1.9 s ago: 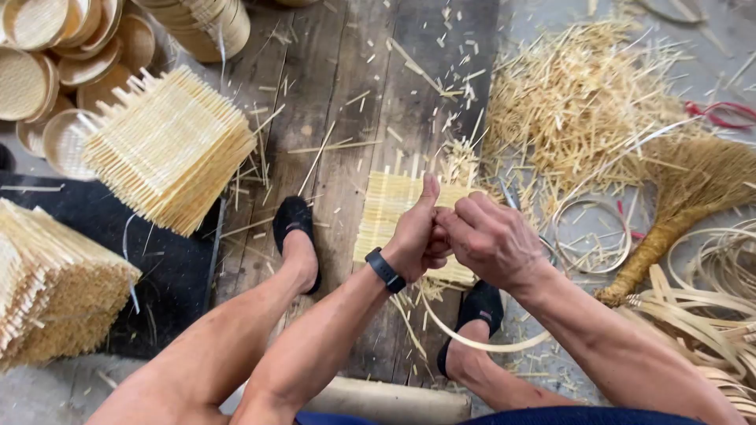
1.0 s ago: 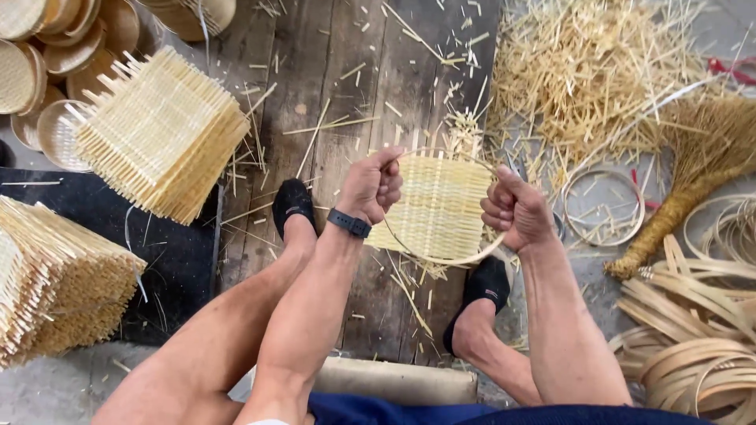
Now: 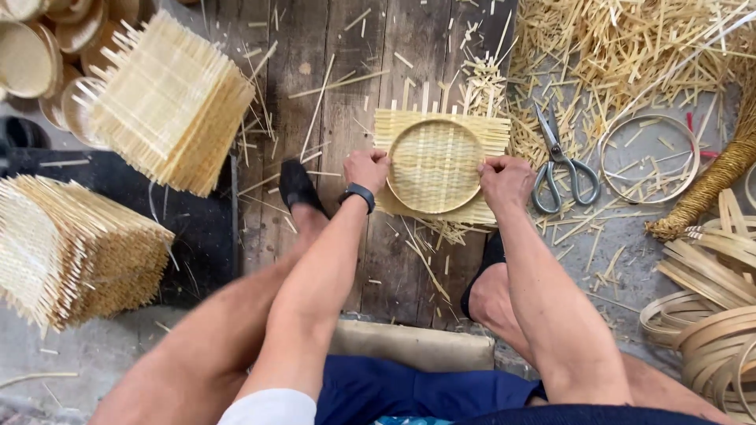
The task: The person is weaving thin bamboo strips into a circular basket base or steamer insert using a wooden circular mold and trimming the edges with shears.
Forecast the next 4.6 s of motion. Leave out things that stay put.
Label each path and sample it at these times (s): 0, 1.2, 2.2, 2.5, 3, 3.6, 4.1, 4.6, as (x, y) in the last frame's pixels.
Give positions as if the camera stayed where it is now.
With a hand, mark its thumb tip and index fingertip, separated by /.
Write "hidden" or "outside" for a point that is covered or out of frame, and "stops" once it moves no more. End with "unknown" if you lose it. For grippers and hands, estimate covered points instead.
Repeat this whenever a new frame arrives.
woven bamboo mat: (439, 168) (423, 146) (423, 138) (442, 157) (491, 124) (480, 136) (491, 119) (494, 131)
round wooden mold: hidden hidden hidden hidden (433, 148) (438, 168) (440, 152) (443, 163)
metal shears: (558, 159) (558, 159) (558, 159) (558, 159) (564, 141) (553, 161) (538, 135) (535, 130)
left hand: (387, 159)/(384, 155) (414, 128)/(413, 119) (422, 127)/(418, 135) (434, 138)/(433, 117) (416, 166)/(416, 153) (442, 195)/(459, 151) (452, 178)/(443, 123) (439, 189)/(458, 134)
right hand: (482, 166)/(486, 165) (408, 208)/(422, 146) (442, 129)/(441, 131) (589, 125)/(594, 133) (522, 195)/(548, 173) (510, 195)/(531, 190) (519, 172)/(527, 168) (503, 169)/(524, 162)

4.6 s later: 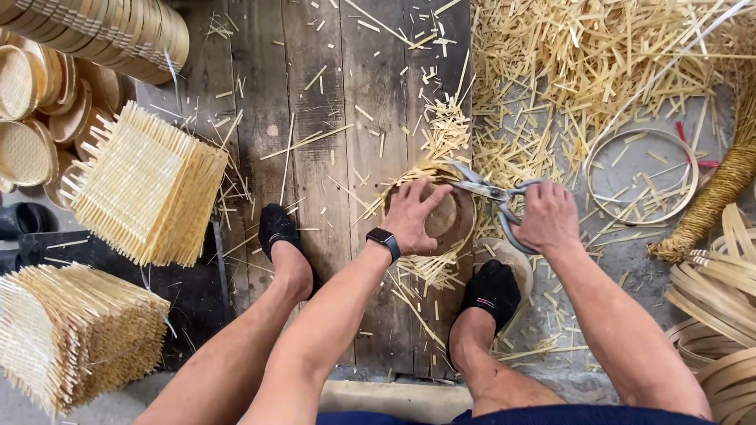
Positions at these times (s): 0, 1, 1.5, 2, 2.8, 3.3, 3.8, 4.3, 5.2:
bamboo hoop: hidden hidden hidden hidden hidden (423, 212) (426, 209) (430, 218) (439, 221)
metal shears: (496, 195) (492, 203) (491, 198) (496, 199) (489, 195) (490, 194) (506, 190) (515, 194) (553, 197)
left hand: (431, 240)/(443, 182) (451, 227)/(408, 186) (454, 232)/(414, 182) (435, 252)/(439, 189) (445, 249)/(448, 197) (440, 243)/(439, 185) (438, 241)/(441, 184) (422, 252)/(457, 213) (402, 170)/(400, 166)
right hand: (506, 209)/(531, 197) (498, 217)/(526, 203) (499, 211)/(527, 200) (518, 209)/(538, 203) (506, 214)/(524, 198) (507, 208)/(528, 205) (529, 208)/(543, 211) (530, 211)/(549, 211) (474, 228)/(485, 222)

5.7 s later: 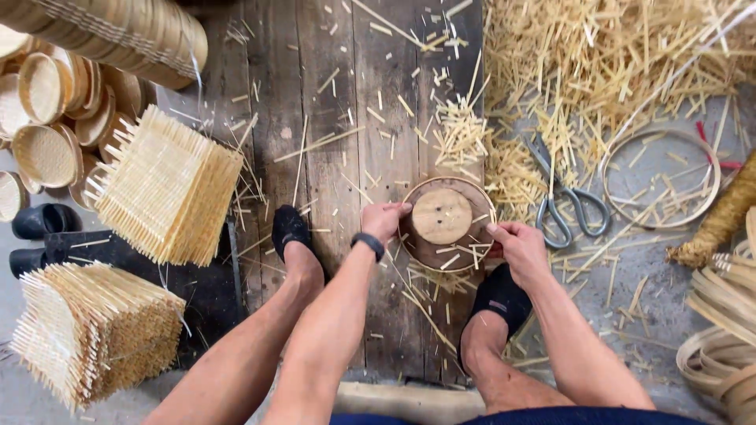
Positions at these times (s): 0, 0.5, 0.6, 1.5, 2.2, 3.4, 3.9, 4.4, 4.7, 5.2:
bamboo hoop: (448, 224) (446, 214) (441, 206) (423, 62) hidden hidden hidden hidden hidden hidden
bamboo hoop: (660, 177) (660, 177) (660, 177) (660, 177) (660, 177) (660, 177) (660, 177) (660, 177) (707, 152) (610, 225)
woven bamboo mat: (448, 224) (446, 214) (441, 203) (423, 62) hidden hidden hidden hidden hidden hidden
woven bamboo mat: (159, 181) (159, 181) (159, 181) (159, 181) (159, 181) (172, 139) (427, 200) (439, 196) (437, 195) (424, 223)
round wooden mold: (445, 221) (444, 211) (445, 208) (513, 239) (449, 209) (450, 206) hidden hidden hidden hidden
left hand: (407, 209)/(400, 207) (415, 231)/(419, 227) (408, 227)/(411, 220) (358, 140)/(362, 130) (282, 165)/(271, 143) (179, 173)/(184, 155) (400, 264)/(419, 247) (393, 203)/(389, 197) (385, 198)/(356, 182) (506, 222)/(509, 186)
right hand: (490, 224)/(489, 228) (480, 233)/(481, 235) (483, 224)/(514, 203) (529, 267)/(541, 224) (482, 236)/(477, 241) (487, 233)/(481, 243) (472, 208)/(476, 198) (491, 199)/(495, 192) (658, 201)/(676, 190) (651, 202)/(660, 189)

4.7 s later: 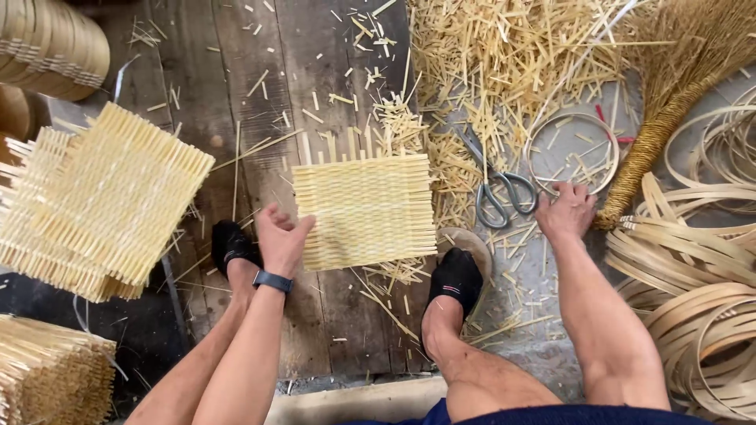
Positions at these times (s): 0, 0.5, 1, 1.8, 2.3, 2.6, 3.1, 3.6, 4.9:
bamboo hoop: (572, 155) (504, 199) (462, 307) (381, 226) (367, 216) (372, 216) (370, 225) (378, 217) (383, 220)
woven bamboo mat: (364, 210) (354, 240) stops
left hand: (313, 219)/(280, 205) (430, 231)/(428, 197) (376, 186)/(384, 257) (307, 183)/(323, 202) (293, 185)/(308, 192) (326, 216)/(322, 215) (327, 227)/(319, 214) (334, 225)/(326, 216) (372, 179)/(373, 171)
right hand: (545, 196)/(556, 186) (540, 199)/(544, 188) (410, 256)/(407, 242) (440, 163)/(440, 191) (410, 184)/(407, 180) (416, 207)/(422, 198) (416, 206)/(419, 202) (421, 199)/(427, 197) (382, 258)/(386, 245)

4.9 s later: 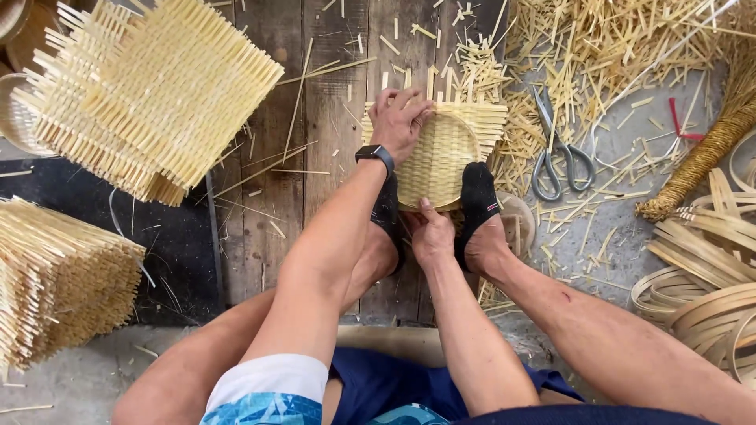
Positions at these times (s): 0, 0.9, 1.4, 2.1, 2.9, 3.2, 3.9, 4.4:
bamboo hoop: (435, 159) (429, 157) (421, 161) (417, 164) hidden hidden hidden hidden
woven bamboo mat: (435, 156) (436, 114) (436, 121) (425, 140) (518, 177) (566, 147) (546, 107) (541, 113)
round wooden mold: hidden hidden hidden hidden (452, 172) (464, 165) (453, 143) (451, 145)
metal shears: (555, 146) (555, 146) (555, 146) (555, 146) (551, 172) (541, 168) (509, 184) (497, 160)
left hand: (431, 116)/(432, 108) (417, 112)/(425, 108) (413, 108)/(403, 119) (370, 134)/(366, 150) (437, 217)/(442, 213) (483, 193)/(473, 132) (482, 162)/(427, 118) (481, 154)/(431, 120)
right hand: (424, 199)/(427, 189) (441, 111)/(443, 97) (447, 83)/(440, 81) (386, 100)/(420, 113) (552, 205)/(577, 187) (546, 199)/(563, 178) (507, 207)/(532, 194) (498, 177)/(529, 166)

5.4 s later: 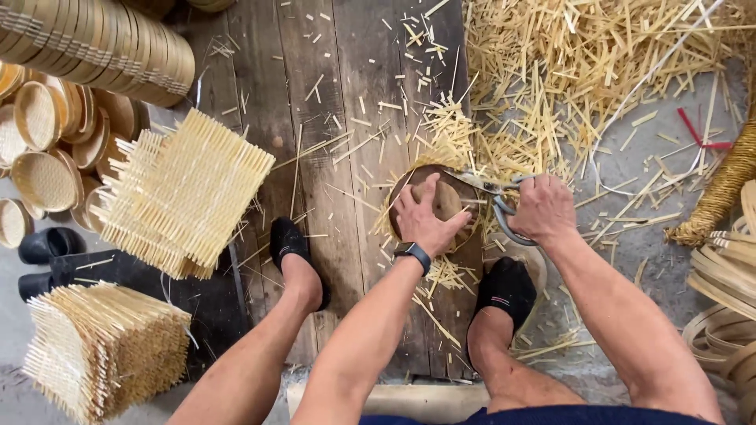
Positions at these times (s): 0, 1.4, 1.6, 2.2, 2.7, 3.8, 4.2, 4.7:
metal shears: (494, 189) (494, 186) (502, 187) (491, 185) (495, 188) (500, 191) (536, 192) (505, 196)
left hand: (467, 217)/(437, 175) (444, 248)/(447, 183) (457, 228)/(426, 177) (441, 259)/(463, 203) (452, 224)/(420, 183) (450, 236)/(435, 185) (443, 203)/(399, 185) (450, 212)/(415, 185)
right hand: (510, 201)/(532, 192) (525, 193)/(539, 190) (519, 196)/(542, 185) (502, 201)/(533, 184) (514, 200)/(537, 192) (525, 204)/(539, 205) (533, 218)/(565, 205) (524, 216)/(544, 205)

